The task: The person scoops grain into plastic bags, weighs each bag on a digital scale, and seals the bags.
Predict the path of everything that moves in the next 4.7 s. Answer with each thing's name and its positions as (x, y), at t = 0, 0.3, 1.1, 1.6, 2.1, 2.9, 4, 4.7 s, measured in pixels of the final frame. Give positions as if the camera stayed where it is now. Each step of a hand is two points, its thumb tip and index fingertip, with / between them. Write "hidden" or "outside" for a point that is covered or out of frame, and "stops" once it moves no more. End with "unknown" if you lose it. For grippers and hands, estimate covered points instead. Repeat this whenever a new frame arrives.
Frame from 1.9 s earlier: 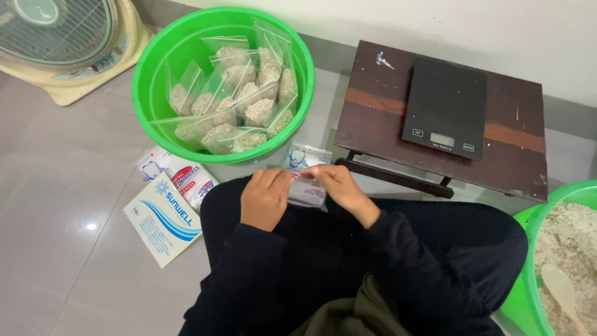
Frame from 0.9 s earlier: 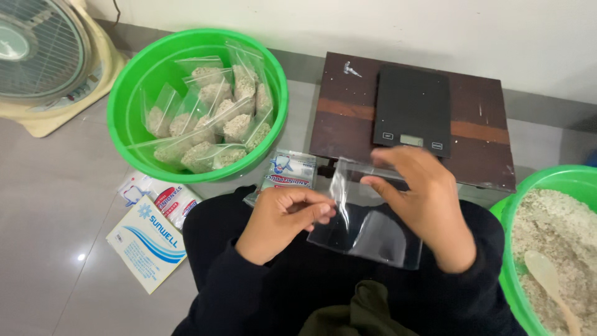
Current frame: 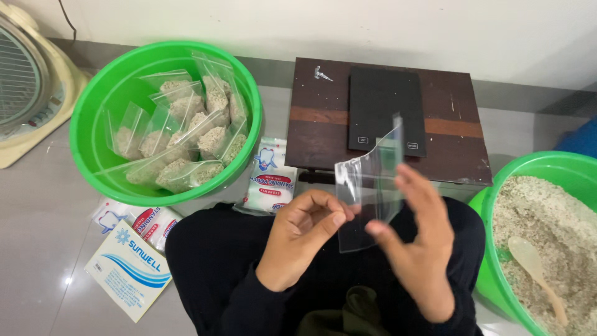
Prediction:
clear plastic zip pouch: (369, 189) (359, 187) (376, 165) (402, 181) (375, 152) (366, 159) (371, 150) (395, 179)
left hand: (342, 215)/(339, 215) (308, 203)/(308, 203) (392, 225)/(375, 199) (382, 228)/(379, 211) (362, 214)/(367, 209) (360, 186)/(360, 201) (351, 195)/(383, 162) (366, 190)/(357, 167)
right hand: (368, 223)/(397, 178) (418, 184)/(429, 154) (379, 222)/(385, 222) (369, 247)/(389, 240) (377, 207)/(369, 187) (377, 187)/(374, 186) (386, 196)/(371, 185) (447, 179)/(428, 164)

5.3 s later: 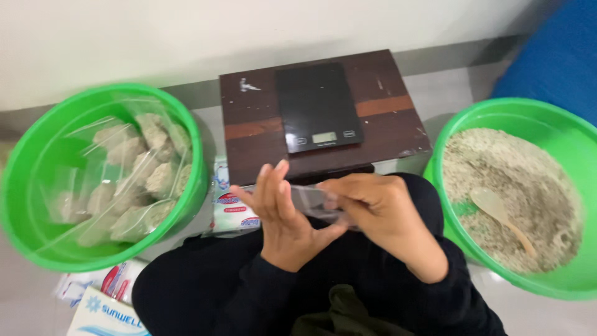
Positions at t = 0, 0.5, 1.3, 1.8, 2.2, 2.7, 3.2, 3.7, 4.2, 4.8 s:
clear plastic zip pouch: (312, 203) (325, 182) (311, 186) (313, 184) (311, 188) (317, 193) (311, 232) (357, 213) (455, 187) (536, 176)
left hand: (350, 220)/(284, 184) (350, 198)/(293, 163) (326, 196)/(299, 169) (332, 192)/(319, 177) (333, 210)/(313, 176) (358, 207)/(290, 167) (359, 266)/(281, 219) (417, 244)/(328, 164) (525, 234)/(453, 126) (567, 223)/(523, 131)
right hand: (337, 195)/(317, 189) (364, 199)/(372, 164) (320, 204)/(304, 185) (305, 232)/(312, 183) (327, 225)/(317, 185) (346, 224)/(375, 168) (347, 212)/(332, 197) (358, 215)/(368, 174) (440, 192)/(433, 173) (510, 227)/(525, 193)

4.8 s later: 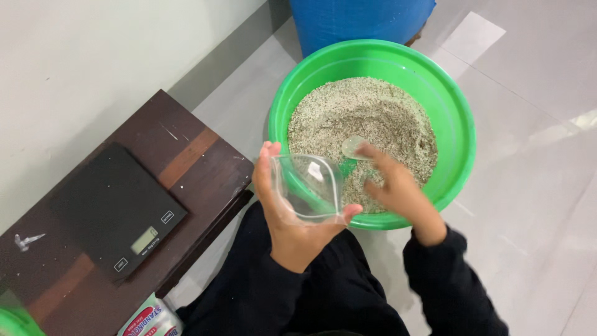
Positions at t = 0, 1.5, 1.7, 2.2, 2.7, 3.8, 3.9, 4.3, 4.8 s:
clear plastic zip pouch: (307, 188) (323, 160) (321, 160) (315, 161) (312, 161) (357, 155) (363, 154) (353, 154) (338, 146)
cream plastic rice paddle: (358, 149) (375, 159) (376, 166) (368, 160) (350, 177) (399, 147) (390, 151) (368, 150) (406, 117)
left hand: (359, 211)/(266, 154) (355, 167)/(293, 136) (353, 168)/(291, 138) (351, 169)/(285, 139) (349, 168)/(282, 139) (380, 175)/(353, 127) (381, 175)/(354, 130) (375, 171)/(339, 128) (366, 157)/(317, 124)
right hand: (367, 183)/(359, 147) (397, 168)/(403, 164) (391, 169)/(395, 164) (392, 160)/(386, 162) (367, 173)/(357, 176) (442, 155)/(427, 157) (427, 156)/(419, 163) (400, 162)/(401, 170) (439, 139)/(437, 138)

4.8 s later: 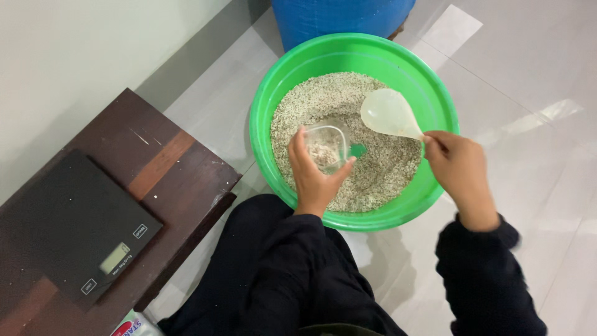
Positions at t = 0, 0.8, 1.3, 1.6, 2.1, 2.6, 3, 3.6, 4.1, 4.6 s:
clear plastic zip pouch: (325, 149) (306, 145) (307, 146) (316, 150) (322, 150) (318, 152) (311, 147) (312, 150) (318, 154) (321, 156)
cream plastic rice paddle: (393, 117) (356, 142) (353, 162) (387, 129) (355, 135) (374, 111) (369, 170) (360, 151) (362, 140) (339, 142)
left hand: (354, 160)/(302, 126) (335, 154)/(282, 129) (334, 155)/(284, 130) (340, 158)/(295, 128) (344, 166)/(302, 128) (343, 162)/(297, 128) (339, 158)/(290, 127) (335, 162)/(291, 130) (339, 167)/(300, 129) (340, 173)/(302, 131)
right hand: (426, 140)/(423, 138) (379, 152)/(378, 153) (379, 163)/(370, 162) (428, 143)/(417, 144) (390, 154)/(386, 149) (414, 145)/(408, 132) (390, 159)/(389, 165) (390, 158)/(380, 154) (407, 152)/(396, 151) (375, 160)/(372, 159)

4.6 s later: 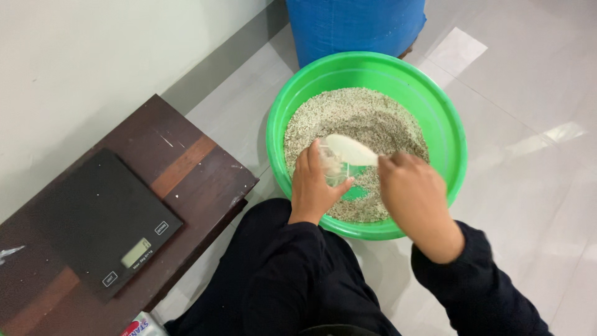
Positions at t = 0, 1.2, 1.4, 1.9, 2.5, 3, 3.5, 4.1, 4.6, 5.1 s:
clear plastic zip pouch: (334, 164) (322, 159) (324, 160) (329, 163) (333, 163) (329, 161) (330, 159) (373, 160) (362, 163) (345, 177)
cream plastic rice paddle: (353, 151) (355, 176) (370, 148) (368, 143) (354, 151) (380, 136) (357, 176) hidden hidden hidden
left hand: (352, 182)/(317, 140) (347, 168)/(302, 141) (347, 170)/(305, 141) (349, 173)/(313, 141) (352, 177)/(312, 140) (350, 176)/(311, 139) (344, 168)/(315, 138) (382, 191)/(354, 140) (377, 186)/(348, 142) (368, 174)/(324, 138)
right hand: (386, 170)/(384, 169) (369, 178)/(363, 175) (398, 160)/(390, 156) (413, 161)/(401, 153) (388, 175)/(383, 165) (407, 160)/(405, 154) (354, 189)/(357, 169) (340, 197)/(348, 161) (346, 203)/(347, 170) (353, 212)/(354, 166)

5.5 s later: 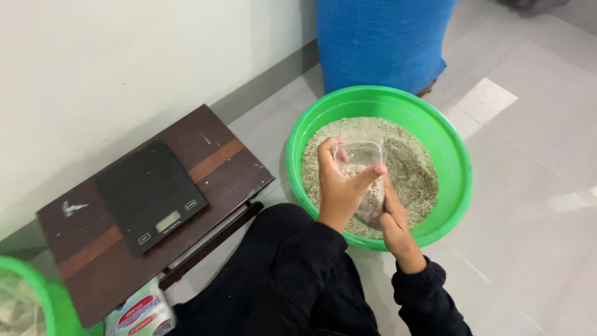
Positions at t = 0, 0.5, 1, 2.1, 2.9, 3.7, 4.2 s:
clear plastic zip pouch: (362, 182) (373, 159) (391, 157) (182, 155) (91, 173) (96, 179) (111, 177)
cream plastic rice paddle: hidden hidden (363, 191) (345, 199) stops
left hand: (381, 168)/(338, 139) (390, 166)/(348, 135) (348, 175)/(355, 176) (176, 183)/(153, 159) (102, 199)/(61, 185) (100, 205)/(71, 189) (110, 205)/(62, 184)
right hand: (378, 212)/(378, 171) (386, 190)/(380, 182) (395, 171)/(401, 152) (196, 181)/(191, 138) (178, 198)/(164, 165) (179, 193)/(172, 180) (196, 187)/(185, 178)

